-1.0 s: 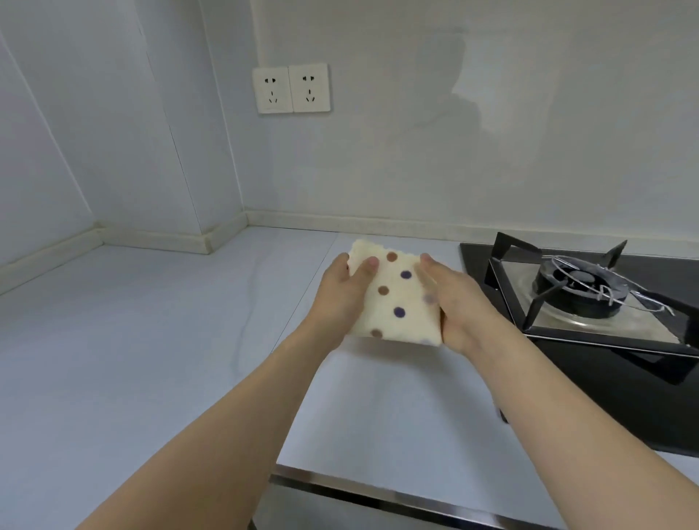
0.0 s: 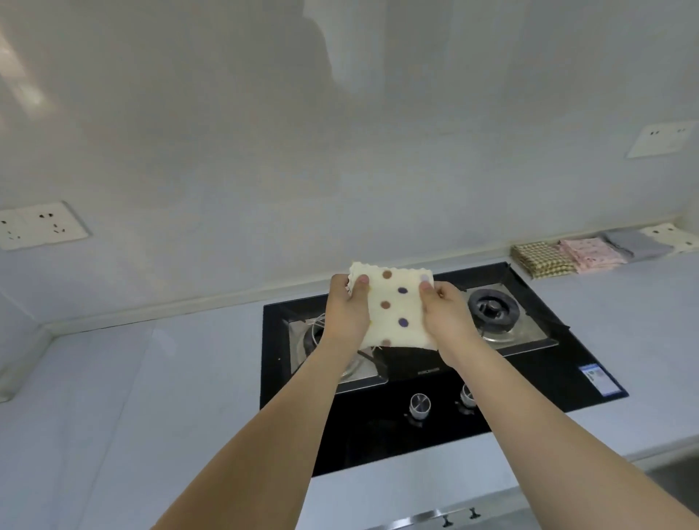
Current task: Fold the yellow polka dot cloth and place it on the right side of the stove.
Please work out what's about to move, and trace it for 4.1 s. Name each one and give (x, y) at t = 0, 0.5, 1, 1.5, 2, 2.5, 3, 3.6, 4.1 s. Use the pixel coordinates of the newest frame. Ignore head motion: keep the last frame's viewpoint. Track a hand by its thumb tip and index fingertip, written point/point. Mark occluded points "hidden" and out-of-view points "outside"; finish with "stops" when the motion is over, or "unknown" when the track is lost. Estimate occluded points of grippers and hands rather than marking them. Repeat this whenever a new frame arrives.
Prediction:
yellow polka dot cloth: (393, 306) (532, 276) (630, 251) (687, 222) (692, 221) (672, 235) (660, 235) stops
green checkered cloth: (543, 259) (543, 259) (543, 259) (543, 259) (543, 259) (543, 259) (545, 254) (555, 255) (556, 251)
left hand: (360, 274)/(359, 281) (493, 258)/(493, 260) (595, 240)/(595, 240) (658, 218)/(659, 214) (664, 221)/(665, 217) (640, 219)/(642, 218) (566, 239)/(540, 241) (568, 239)/(534, 246) (613, 264)/(580, 247)
right hand: (428, 279)/(421, 290) (558, 264)/(547, 267) (652, 260)/(628, 251) outside/(688, 217) outside/(691, 214) (674, 222)/(676, 219) (640, 230)/(653, 231) (633, 234)/(643, 231) (626, 246)/(622, 242)

